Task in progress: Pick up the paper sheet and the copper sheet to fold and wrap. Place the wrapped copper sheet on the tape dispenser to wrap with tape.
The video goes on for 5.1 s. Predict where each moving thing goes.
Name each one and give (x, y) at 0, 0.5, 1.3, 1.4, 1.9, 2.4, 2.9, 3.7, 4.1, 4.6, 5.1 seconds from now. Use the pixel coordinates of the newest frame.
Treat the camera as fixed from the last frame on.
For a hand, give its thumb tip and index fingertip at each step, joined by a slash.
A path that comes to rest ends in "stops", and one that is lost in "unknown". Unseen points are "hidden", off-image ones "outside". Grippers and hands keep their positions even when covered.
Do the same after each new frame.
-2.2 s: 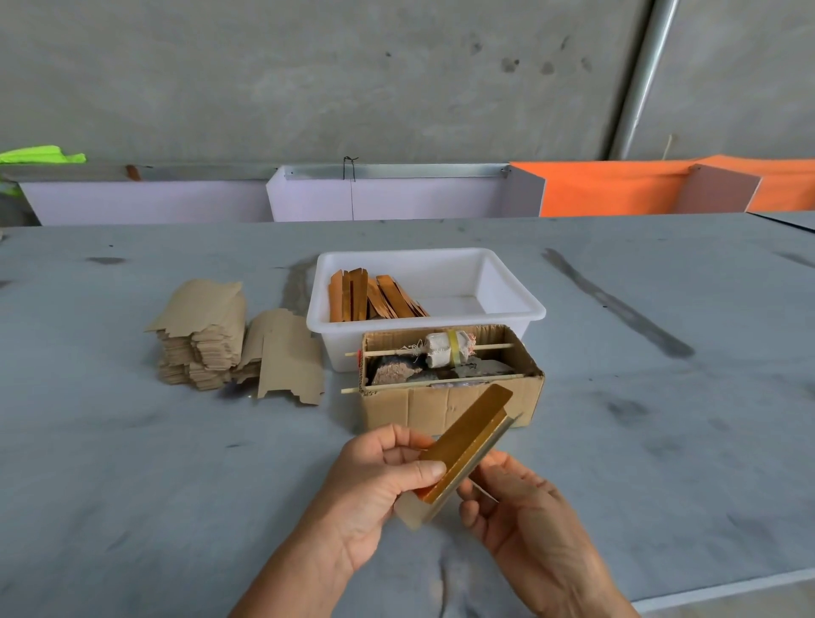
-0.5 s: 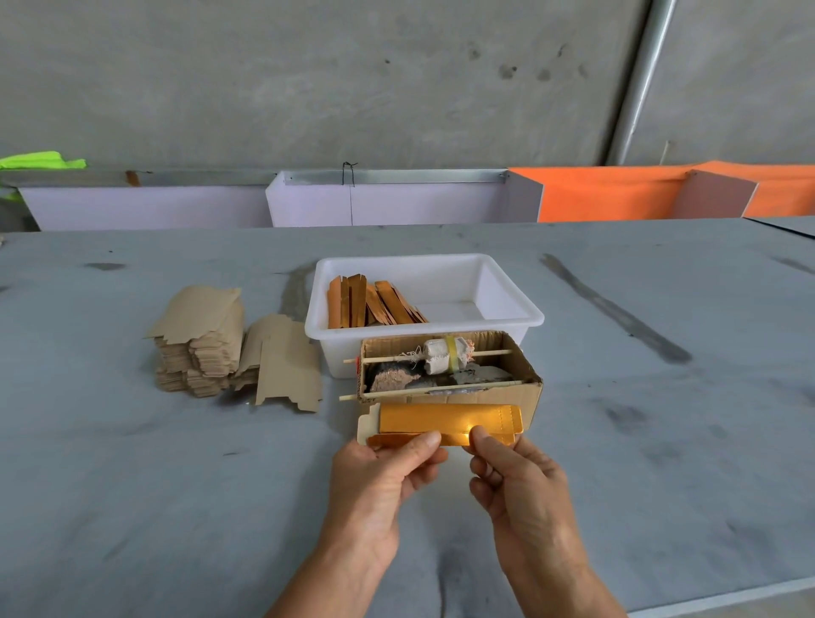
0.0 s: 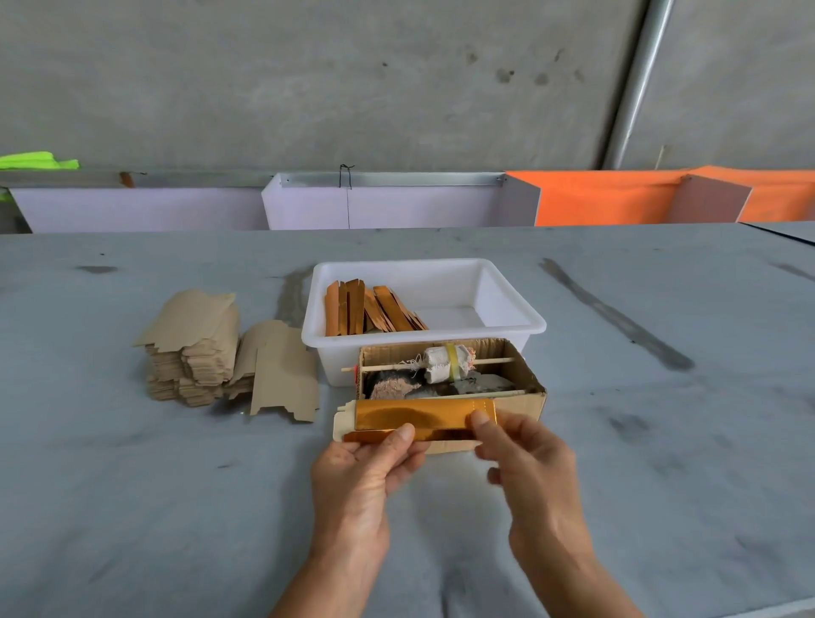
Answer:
copper foil card sheet with brown paper back: (418, 418) (419, 426) (424, 434) (424, 435) (435, 434) (433, 431) (423, 433) (415, 433) (407, 440) stops
left hand: (413, 432)/(401, 420) (411, 438)/(398, 422) (421, 441)/(405, 428) (422, 441)/(407, 430) (430, 441)/(419, 428) (428, 441)/(417, 424) (419, 444)/(409, 432) (414, 442)/(406, 432) (411, 446)/(406, 435) (407, 450)/(400, 439) (407, 448)/(400, 438)
right hand: (474, 410)/(476, 422) (473, 367)/(469, 372) (458, 375)/(471, 361) (461, 370)/(467, 361) (467, 375)/(475, 350) (471, 401)/(495, 382) (475, 421)/(494, 414) (445, 447)/(471, 457) (418, 459)/(433, 458) (417, 461)/(421, 457) (410, 461)/(416, 453)

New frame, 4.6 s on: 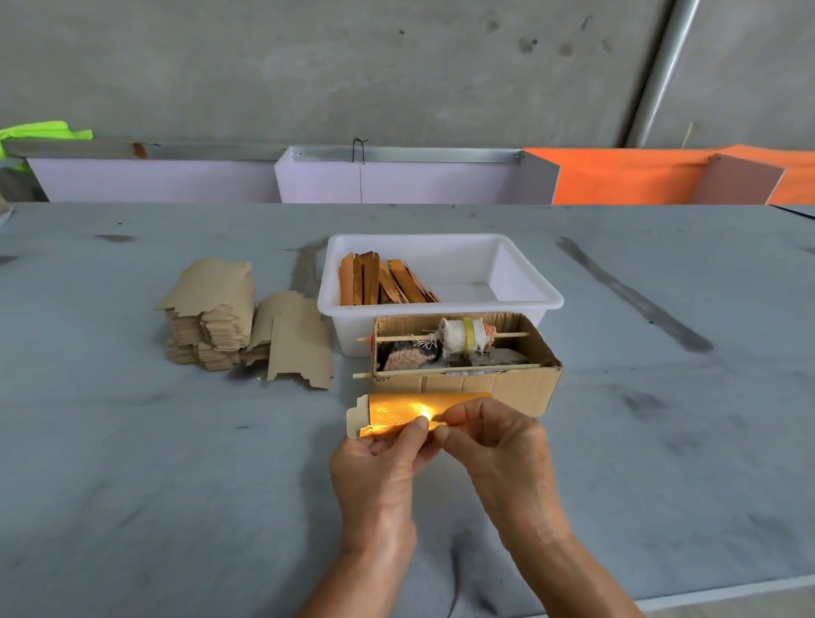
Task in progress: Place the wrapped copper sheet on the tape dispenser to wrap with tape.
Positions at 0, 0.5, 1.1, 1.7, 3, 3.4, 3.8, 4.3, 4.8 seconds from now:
copper foil card sheet with brown paper back: (415, 412) (418, 411) (418, 412) (412, 416) (421, 416) (429, 424) (433, 431) (456, 428) (462, 428)
left hand: (421, 420)/(414, 409) (421, 418)/(414, 408) (422, 419)/(415, 407) (424, 423)/(427, 411) (427, 397)/(410, 401) (437, 409)/(422, 413) (444, 414)/(425, 414) (459, 418)/(445, 411) (463, 442)/(452, 436)
right hand: (431, 430)/(436, 425) (425, 430)/(431, 422) (427, 433)/(429, 417) (426, 439)/(429, 418) (426, 437)/(452, 412) (433, 450)/(454, 434) (438, 457)/(449, 442) (453, 438)/(466, 441) (469, 426)/(475, 439)

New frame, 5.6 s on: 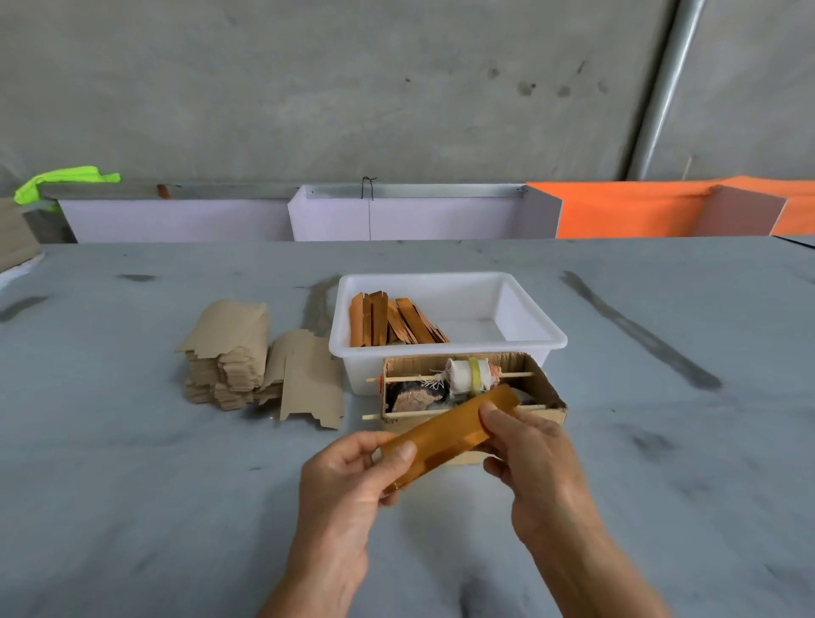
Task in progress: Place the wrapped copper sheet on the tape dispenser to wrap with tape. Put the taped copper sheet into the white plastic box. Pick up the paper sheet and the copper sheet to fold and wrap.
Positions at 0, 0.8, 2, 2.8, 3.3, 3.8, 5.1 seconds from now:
copper foil card sheet with brown paper back: (446, 436) (401, 285) (402, 314) stops
copper foil card sheet with brown paper back: (312, 380) (312, 380) (306, 352) (291, 387) (394, 441) (422, 497) (428, 497)
left hand: (416, 450)/(401, 439) (370, 303)/(382, 304) (253, 399)/(259, 363) (263, 390)/(231, 361) (338, 410)/(338, 408) (367, 515)/(364, 533) (375, 507)/(374, 522)
right hand: (480, 400)/(471, 418) (415, 296)/(410, 294) (301, 400)/(297, 381) (317, 394)/(320, 391) (431, 397)/(422, 406) (468, 520)/(476, 525) (480, 492)/(473, 495)

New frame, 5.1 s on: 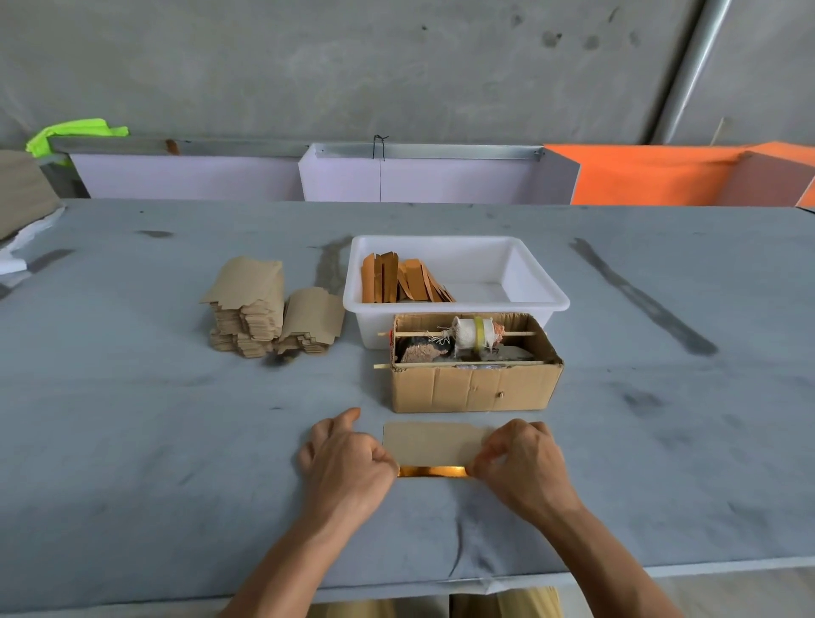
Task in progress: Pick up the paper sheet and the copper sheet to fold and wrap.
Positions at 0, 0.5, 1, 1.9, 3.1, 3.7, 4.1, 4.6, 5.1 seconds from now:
copper foil card sheet with brown paper back: (433, 449) (434, 452) (437, 446) (433, 453) (426, 471) (433, 475) (433, 473) (427, 481) (439, 443)
left hand: (386, 454)/(384, 467) (388, 463)/(389, 458) (404, 500)/(425, 502) (423, 441)/(406, 420) (400, 431)/(410, 432) (427, 459)/(423, 445) (379, 468)/(387, 485) (417, 532)/(396, 450) (392, 473)/(393, 477)
right hand: (481, 445)/(474, 448) (483, 457)/(481, 463) (454, 502)/(436, 499) (457, 433)/(454, 433) (458, 435)/(444, 443) (466, 477)/(453, 476) (486, 460)/(467, 461) (478, 446)/(456, 444) (499, 444)/(484, 419)

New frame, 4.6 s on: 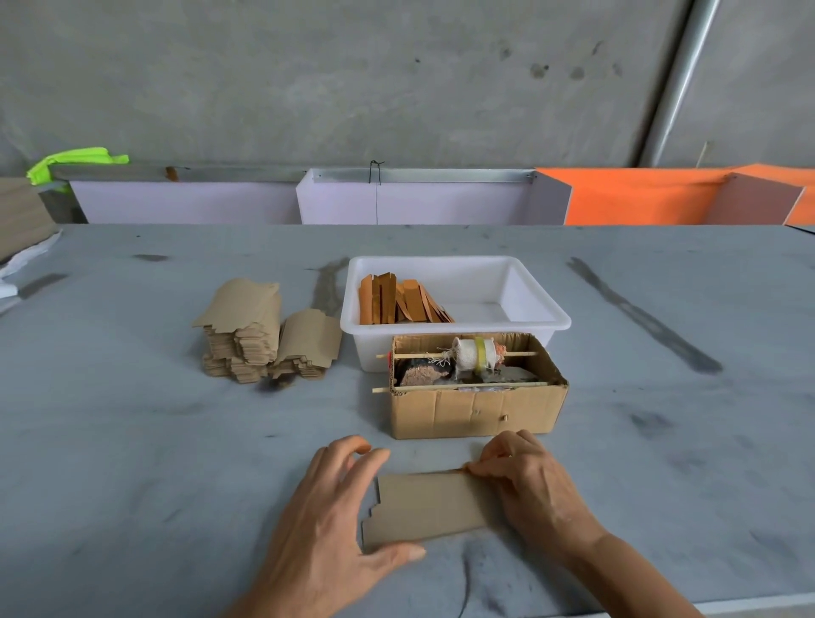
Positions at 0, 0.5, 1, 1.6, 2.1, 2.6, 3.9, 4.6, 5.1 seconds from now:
copper foil card sheet with brown paper back: (430, 506) (443, 465) (465, 438) (453, 413) (454, 398) (450, 391) (453, 389) (475, 427) (467, 433)
left hand: (422, 563)/(398, 472) (394, 498)/(395, 502) (406, 451)/(389, 427) (422, 413)/(422, 431) (421, 410)/(421, 413) (424, 403)/(424, 399) (422, 394)/(428, 389) (456, 428)/(458, 439) (457, 442)/(453, 423)
right hand: (483, 468)/(460, 465) (505, 465)/(489, 438) (511, 444)/(506, 465) (511, 412)/(500, 413) (492, 415)/(491, 420) (485, 410)/(495, 409) (498, 399)/(484, 404) (505, 419)/(494, 416) (480, 447)/(464, 435)

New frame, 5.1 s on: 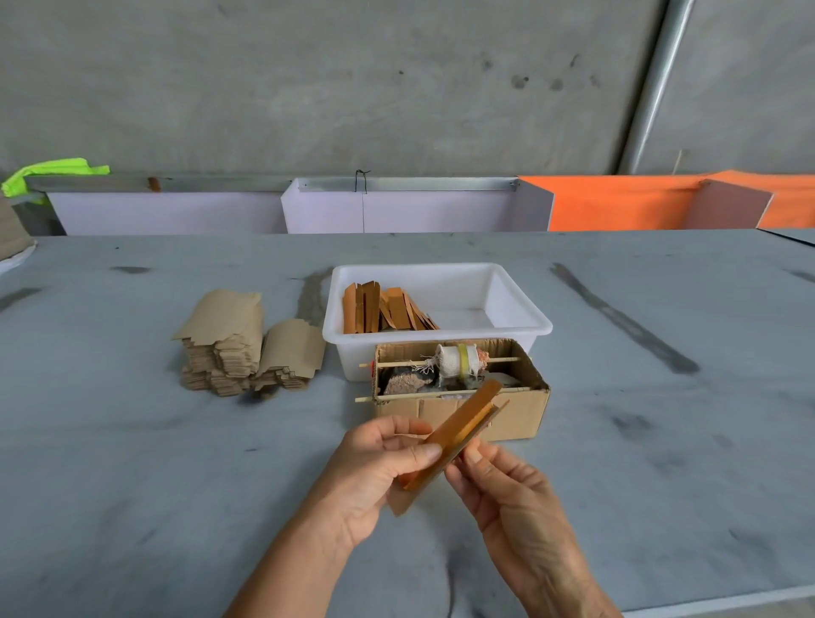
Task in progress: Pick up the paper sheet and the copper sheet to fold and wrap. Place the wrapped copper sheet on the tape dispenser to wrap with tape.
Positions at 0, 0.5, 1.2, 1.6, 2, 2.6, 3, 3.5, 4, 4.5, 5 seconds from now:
copper foil card sheet with brown paper back: (448, 443) (444, 436) (460, 436) (448, 419) (419, 403) (402, 412) (398, 414) (397, 417) (419, 409) (428, 417) (427, 420)
left hand: (440, 453)/(436, 433) (434, 453)/(429, 441) (434, 475)/(431, 428) (438, 434)/(431, 426) (413, 413)/(402, 399) (394, 422)/(384, 415) (393, 423)/(382, 417) (392, 424)/(382, 416) (416, 414)/(406, 409) (421, 422)/(418, 417) (421, 425)/(413, 417)
right hand: (461, 457)/(445, 445) (443, 457)/(436, 459) (478, 437)/(495, 450) (464, 427)/(475, 435) (458, 407)/(459, 419) (473, 369)/(486, 377) (467, 381)/(482, 370) (462, 383)/(482, 365) (471, 373)/(483, 359) (478, 368)/(486, 346) (482, 402)/(505, 382)

